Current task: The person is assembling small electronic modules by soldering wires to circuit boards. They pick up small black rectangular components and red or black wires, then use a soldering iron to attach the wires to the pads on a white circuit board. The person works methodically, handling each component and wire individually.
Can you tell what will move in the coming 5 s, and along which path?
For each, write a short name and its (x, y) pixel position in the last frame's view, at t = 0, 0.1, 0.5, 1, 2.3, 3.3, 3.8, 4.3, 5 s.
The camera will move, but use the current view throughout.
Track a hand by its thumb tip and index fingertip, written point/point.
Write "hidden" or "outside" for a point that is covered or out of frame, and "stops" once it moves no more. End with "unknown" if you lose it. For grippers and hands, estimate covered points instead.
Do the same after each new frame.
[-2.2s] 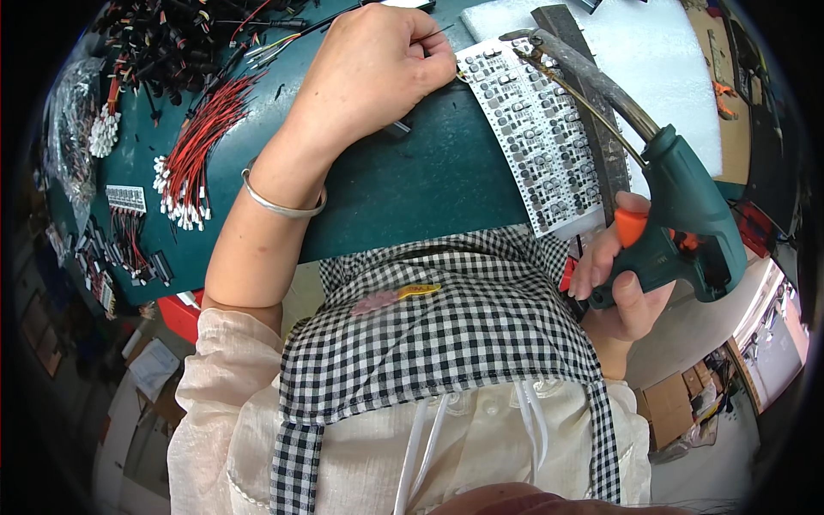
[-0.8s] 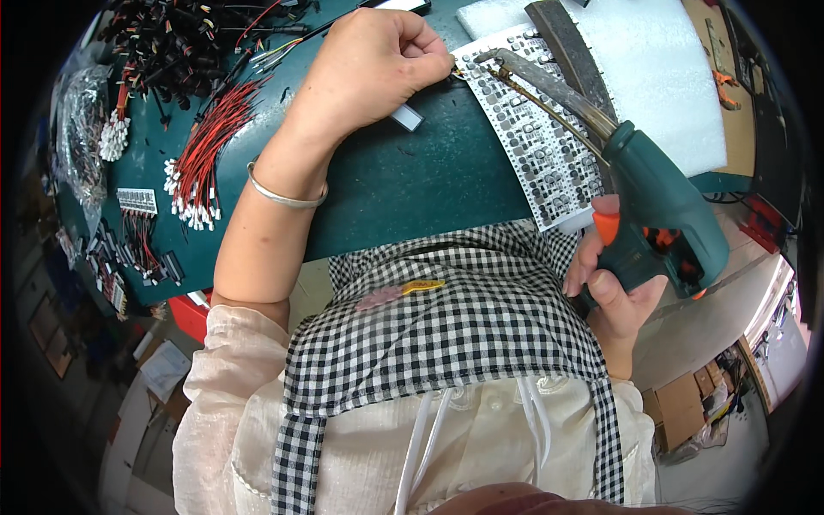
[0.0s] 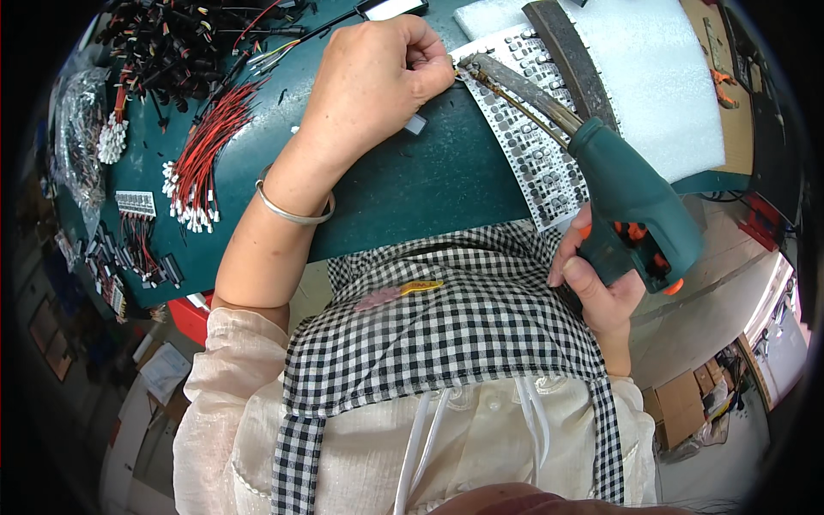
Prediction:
green soldering gun with orange trigger: (618, 187) (618, 187) (674, 188) (688, 188) (690, 178) (662, 148) stops
red and black wire with white connector: (415, 67) (414, 68) (417, 66) (418, 78) (387, 114) stops
black cable with colored wire ends: hidden hidden hidden hidden (406, 135) (528, 201) (530, 196) (532, 199) (536, 201)
left hand: (439, 65)/(433, 59) (441, 65)/(434, 58) (442, 65)/(434, 59) (411, 84)/(405, 68) (304, 137)/(287, 121) (527, 216)/(542, 171) (530, 213)/(534, 175) (532, 208)/(538, 193) (534, 212)/(545, 177)
right hand: (560, 261)/(576, 216) (557, 259)/(573, 217) (615, 260)/(626, 180) (631, 268)/(640, 180) (585, 246)/(628, 152) (555, 205)/(607, 137) stops

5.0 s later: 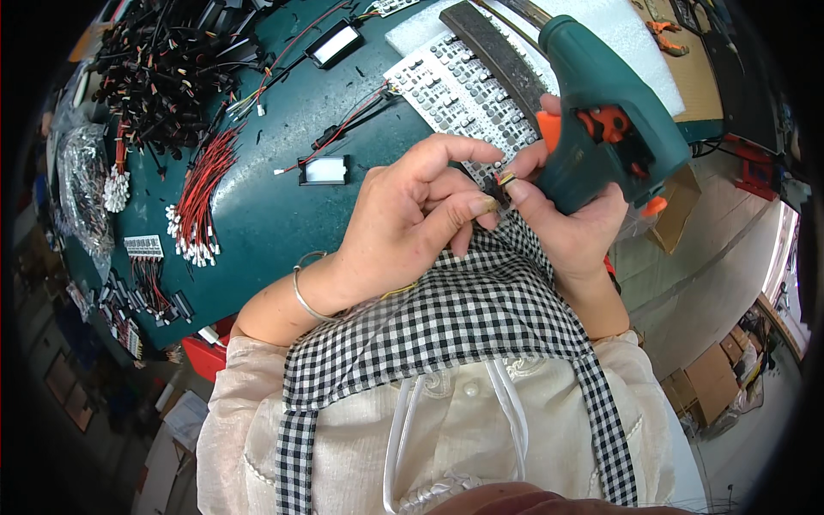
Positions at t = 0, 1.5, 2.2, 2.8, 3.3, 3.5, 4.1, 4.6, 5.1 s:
green soldering gun with orange trigger: (597, 98) (614, 116) (603, 118) (593, 101) (588, 103) (590, 105) (591, 102) (590, 101) (587, 96)
left hand: (483, 194)/(490, 161) (477, 178)/(497, 160) (485, 199)/(486, 170) (482, 186)/(490, 170) (476, 184)/(474, 173) (476, 185)/(473, 178) (478, 196)/(482, 183) (479, 194)/(487, 179) (483, 196)/(484, 173)
right hand: (511, 190)/(543, 111) (508, 180)/(527, 142) (508, 184)/(533, 132) (513, 173)/(530, 138) (509, 181)/(532, 129) (509, 191)/(536, 113) (513, 187)/(547, 113) (508, 189)/(534, 131) (510, 189)/(534, 115)

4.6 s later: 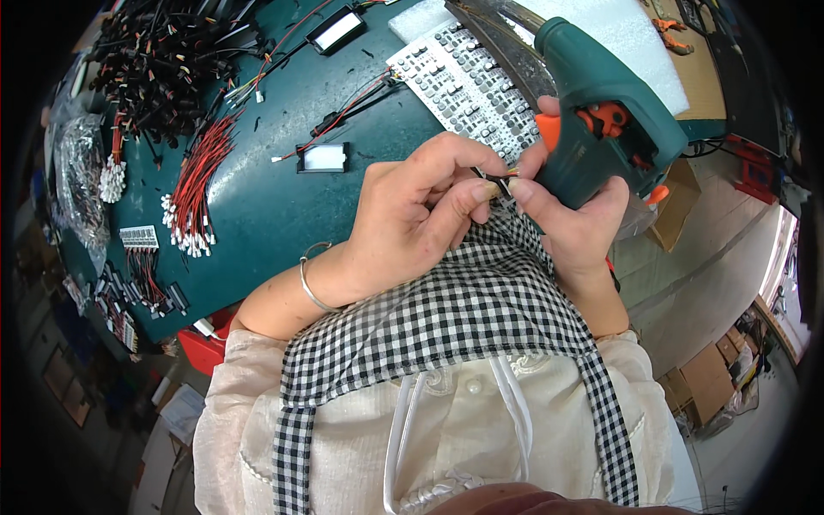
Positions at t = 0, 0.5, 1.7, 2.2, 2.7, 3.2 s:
green soldering gun with orange trigger: (599, 93) (595, 88) (620, 109) (584, 121) (569, 109) (553, 84)
black cable with colored wire ends: (487, 179) (488, 180) (481, 177) (448, 184) (450, 196) (469, 187)
left hand: (485, 183)/(492, 168) (488, 185)/(489, 161) (486, 185)/(490, 153) (480, 187)/(472, 165) (477, 204)/(463, 181) (469, 202)/(460, 174)
right hand: (514, 179)/(541, 121) (516, 179)/(541, 105) (522, 175)/(571, 113) (498, 175)/(513, 157) (488, 179)/(505, 160) (485, 175)/(503, 148)

